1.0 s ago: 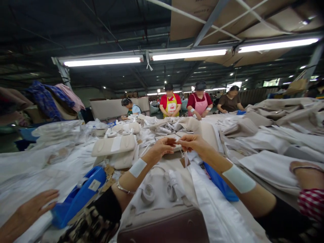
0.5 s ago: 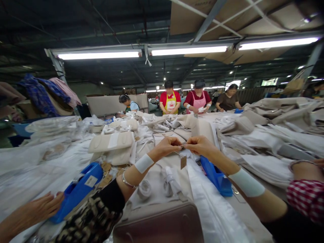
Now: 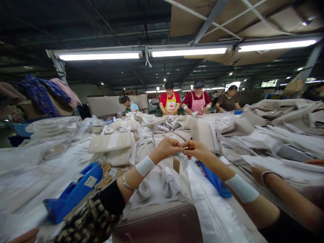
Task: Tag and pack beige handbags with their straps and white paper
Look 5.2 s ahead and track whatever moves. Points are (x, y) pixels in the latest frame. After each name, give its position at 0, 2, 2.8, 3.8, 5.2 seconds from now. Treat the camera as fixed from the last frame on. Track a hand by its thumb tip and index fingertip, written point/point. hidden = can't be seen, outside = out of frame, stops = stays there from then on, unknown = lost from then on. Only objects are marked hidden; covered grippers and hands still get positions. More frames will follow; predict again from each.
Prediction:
brown hang tag with string: (176, 164) hidden hidden (153, 161) hidden
left hand: (185, 150)/(182, 152) (154, 171)/(159, 169) (156, 166)/(155, 162) (150, 158)/(150, 154) (149, 165)/(154, 163)

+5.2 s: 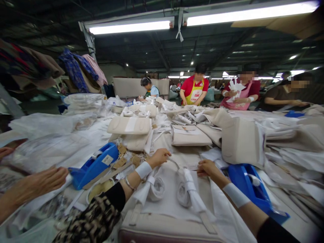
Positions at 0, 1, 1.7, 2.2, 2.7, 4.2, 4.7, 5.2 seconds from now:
beige handbag with wrapped straps: (171, 221) (153, 236) (148, 234) (144, 234) (149, 226) (174, 213) stops
left hand: (165, 158)/(171, 158) outside/(133, 215) outside/(133, 214) outside/(129, 219) outside/(145, 222) (146, 193)/(143, 180) (154, 185)/(147, 185) (153, 196)/(165, 186)

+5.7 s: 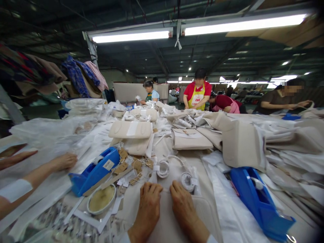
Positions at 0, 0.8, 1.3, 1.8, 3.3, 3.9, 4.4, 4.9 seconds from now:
beige handbag with wrapped straps: (170, 213) (183, 208) (182, 214) (184, 216) (179, 197) (178, 205) (175, 190) (178, 208)
white paper strip: hidden hidden (228, 206) (229, 209) (217, 177) (233, 197) (192, 179) (206, 199)
right hand: (177, 192)/(169, 193) (195, 180)/(191, 184) (222, 178)/(221, 180) (225, 174)/(223, 175) (224, 173)/(225, 178) (232, 178)/(234, 182) (185, 174)/(179, 165) (224, 226)/(214, 195)

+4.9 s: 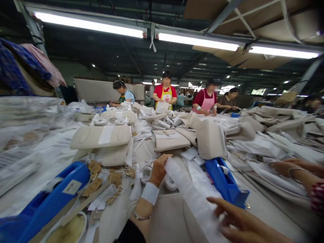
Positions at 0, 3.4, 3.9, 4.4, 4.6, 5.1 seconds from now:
beige handbag with wrapped straps: (167, 217) (167, 213) (168, 226) (167, 219) stops
white paper strip: (192, 199) hidden outside (152, 158) (153, 163) (149, 175)
left hand: (169, 162)/(174, 157) (146, 161)/(148, 159) (146, 159)/(148, 154) (150, 155)/(147, 152) (151, 154)/(147, 152) (152, 155)/(156, 159)

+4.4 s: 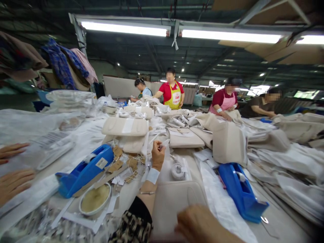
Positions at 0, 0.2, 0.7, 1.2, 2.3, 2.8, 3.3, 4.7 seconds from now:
beige handbag with wrapped straps: (175, 205) (173, 204) (173, 204) (175, 209) (168, 213) (171, 209) (170, 211) (168, 217)
white paper strip: (165, 150) (166, 154) (162, 164) (165, 196) (169, 214) (169, 212) (169, 215) (165, 218)
left hand: (164, 147)/(161, 144) (165, 146)/(162, 144) (165, 148)/(168, 152) (170, 162)/(172, 164) (167, 207)/(174, 197) (164, 209)/(176, 197) (165, 211)/(174, 200) (162, 214)/(171, 206)
right hand: (173, 218)/(173, 220) (170, 160)/(168, 155) (164, 166)/(162, 169) (169, 208)/(169, 213) outside/(181, 235) unknown

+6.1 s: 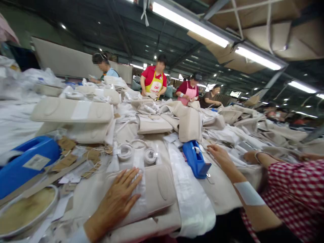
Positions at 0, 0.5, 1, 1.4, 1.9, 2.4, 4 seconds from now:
white paper strip: (138, 189) (139, 187) (140, 187) (137, 193) (136, 195) (138, 195) (133, 197)
left hand: (137, 193)/(144, 176) (138, 192)/(146, 177) (138, 191)/(145, 176) (138, 198)/(144, 178) (139, 199)/(143, 178) (139, 198)/(144, 177) (129, 197)/(139, 182)

